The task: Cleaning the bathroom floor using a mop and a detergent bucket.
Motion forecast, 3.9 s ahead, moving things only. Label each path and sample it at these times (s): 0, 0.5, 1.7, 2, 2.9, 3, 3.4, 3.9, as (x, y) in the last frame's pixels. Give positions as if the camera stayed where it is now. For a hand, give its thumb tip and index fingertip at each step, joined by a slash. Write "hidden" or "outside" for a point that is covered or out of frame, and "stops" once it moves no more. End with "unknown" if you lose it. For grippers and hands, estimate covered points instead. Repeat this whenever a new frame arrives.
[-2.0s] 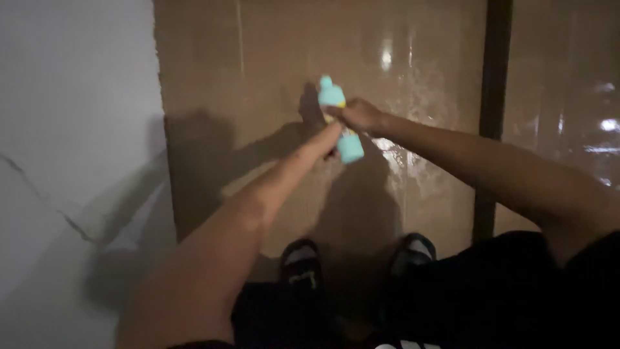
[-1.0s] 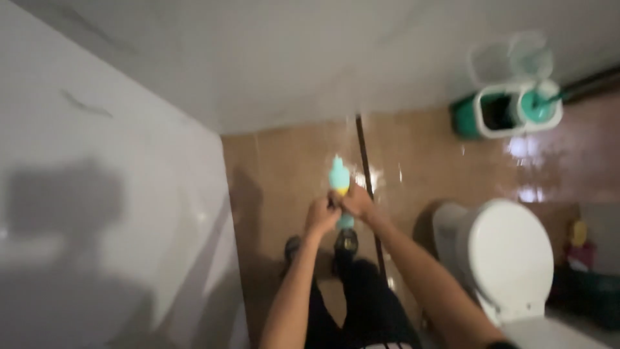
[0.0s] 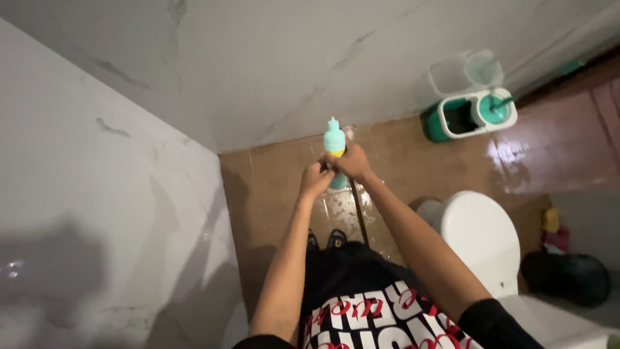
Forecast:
light teal detergent bottle: (336, 154) (340, 153) (475, 107) (463, 101) (428, 82) (441, 79) (439, 88) (448, 89)
purple bottle cap: hidden hidden hidden hidden (413, 117) (416, 118) (427, 121) (440, 125)
left hand: (336, 170)/(332, 166) (335, 168)/(335, 164) (459, 125)/(455, 127) (451, 118)/(448, 119) (421, 102)/(419, 104) (432, 99)/(431, 98) (436, 108)/(433, 109) (443, 105)/(441, 108)
right hand: (324, 156)/(332, 149) (328, 153)/(337, 150) (465, 103)/(470, 100) (454, 98)/(459, 94) (426, 92)/(413, 75) (438, 87)/(424, 72) (440, 95)/(428, 88) (445, 97)/(433, 88)

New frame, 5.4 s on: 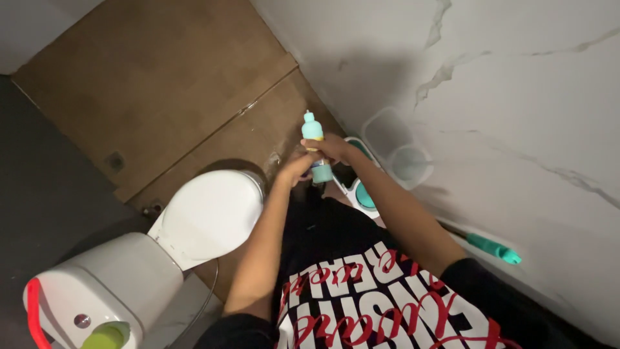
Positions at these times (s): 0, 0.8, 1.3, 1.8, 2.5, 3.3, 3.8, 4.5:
light teal detergent bottle: (316, 148) (309, 173) (315, 174) (322, 179) (297, 197) (287, 192) (323, 182) (332, 193)
purple bottle cap: hidden (296, 194) (301, 191) (309, 200) (291, 220) (280, 215) (309, 200) (317, 208)
left hand: (321, 154)/(321, 155) (310, 176)/(310, 184) (315, 171)/(317, 181) (322, 177)/(323, 186) (293, 194)/(300, 202) (277, 190)/(286, 196) (323, 177)/(326, 185) (337, 186)/(338, 195)
right hand: (303, 143)/(307, 147) (297, 162)/(303, 165) (304, 162)/(312, 170) (309, 168)/(316, 175) (281, 193)/(288, 197) (267, 189)/(282, 189) (310, 172)/(318, 176) (322, 180)/(327, 184)

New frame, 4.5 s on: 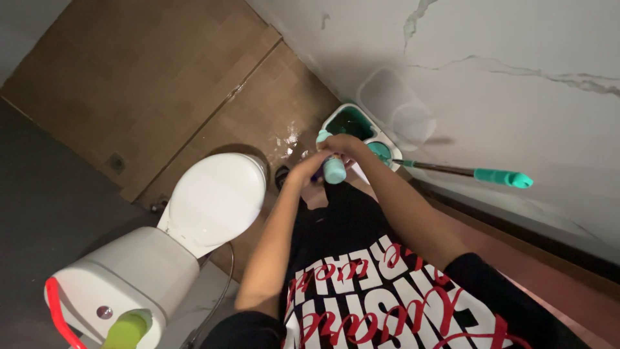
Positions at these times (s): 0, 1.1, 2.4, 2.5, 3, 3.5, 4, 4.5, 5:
light teal detergent bottle: (330, 159) (321, 161) (258, 188) (248, 189) (202, 213) (212, 208) (266, 185) (313, 186) (328, 196)
purple bottle cap: (317, 174) (311, 177) (247, 207) (236, 208) (187, 238) (202, 233) (250, 202) (295, 200) (314, 212)
left hand: (333, 149)/(336, 159) (323, 150)/(322, 162) (250, 183)/(252, 192) (238, 185)/(242, 193) (166, 219)/(178, 221) (189, 211)/(197, 211) (259, 184)/(268, 189) (313, 179)/(316, 190) (330, 190)/(330, 202)
right hand: (319, 146)/(325, 151) (305, 149)/(314, 154) (239, 181)/(252, 183) (227, 184)/(241, 186) (180, 220)/(198, 211) (189, 211)/(209, 204) (248, 176)/(265, 181) (307, 171)/(315, 180) (321, 182)/(329, 191)

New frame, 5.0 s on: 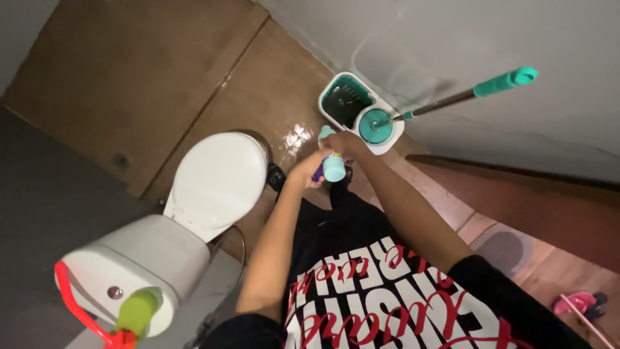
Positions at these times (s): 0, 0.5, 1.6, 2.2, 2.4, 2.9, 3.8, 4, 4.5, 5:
light teal detergent bottle: (331, 157) (312, 174) (334, 158) (316, 169) (314, 167) (328, 160) (337, 187) (328, 194) (314, 208) (333, 203)
purple bottle cap: (318, 173) (302, 191) (320, 172) (302, 185) (300, 184) (312, 176) (327, 207) (318, 216) (301, 231) hidden
left hand: (332, 148)/(333, 161) (311, 165)/(314, 179) (339, 143)/(338, 160) (315, 155)/(319, 173) (314, 153)/(318, 172) (331, 146)/(326, 168) (335, 173)/(336, 195) (324, 181)/(326, 202) (308, 197)/(309, 217) (331, 195)/(333, 211)
right hand: (322, 142)/(332, 153) (296, 165)/(306, 173) (324, 142)/(329, 153) (303, 156)/(312, 168) (303, 153)/(312, 163) (322, 142)/(327, 154) (325, 174)/(334, 183) (316, 181)/(326, 190) (301, 197)/(311, 204) (327, 189)/(333, 195)

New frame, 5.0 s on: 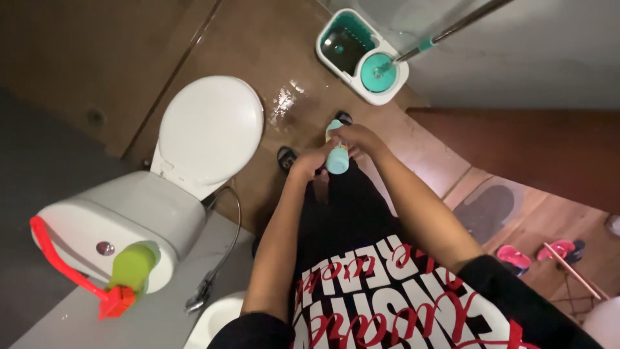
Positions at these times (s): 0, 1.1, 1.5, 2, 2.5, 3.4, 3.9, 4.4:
light teal detergent bottle: (336, 149) (359, 146) (367, 144) (343, 168) (312, 197) (327, 175) (358, 140) (366, 86)
purple bottle cap: hidden (350, 167) (365, 167) (341, 192) (311, 221) (321, 200) (348, 167) (358, 131)
left hand: (336, 138)/(338, 156) (359, 134)/(360, 156) (369, 134)/(372, 156) (336, 159)/(345, 179) (302, 193)/(314, 208) (319, 168)/(327, 186) (362, 135)/(360, 157) (369, 96)/(366, 107)
right hand: (331, 133)/(335, 142) (348, 132)/(353, 140) (353, 130)/(356, 138) (327, 160)/(335, 163) (295, 194)/(308, 188) (315, 166)/(323, 167) (352, 128)/(358, 138) (357, 83)/(362, 78)

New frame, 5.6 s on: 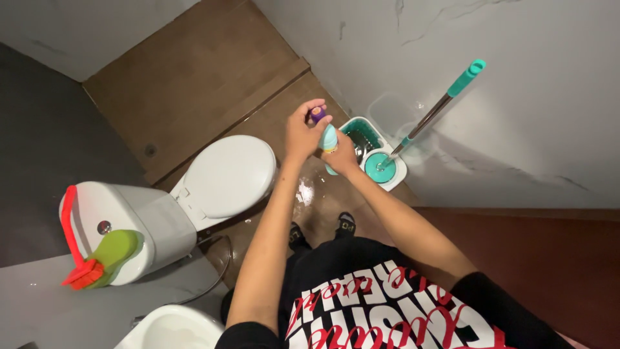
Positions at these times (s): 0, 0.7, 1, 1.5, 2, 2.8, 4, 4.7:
light teal detergent bottle: (329, 144) (322, 141) (310, 151) (325, 155) (333, 155) (282, 142) (110, 204) (89, 199)
purple bottle cap: (318, 114) (308, 120) (295, 132) (311, 140) (325, 134) (272, 132) (88, 204) (87, 191)
left hand: (329, 117)/(322, 101) (315, 128)/(308, 108) (312, 125)/(303, 124) (322, 139)/(308, 126) (345, 131)/(342, 126) (294, 131)/(281, 121) (85, 182)/(92, 192) (74, 184)/(55, 187)
right hand: (313, 150)/(318, 135) (309, 146)/(315, 131) (296, 157)/(300, 139) (315, 162)/(317, 146) (315, 160)/(323, 143) (280, 149)/(279, 135) (126, 207)/(123, 201) (88, 197)/(73, 194)

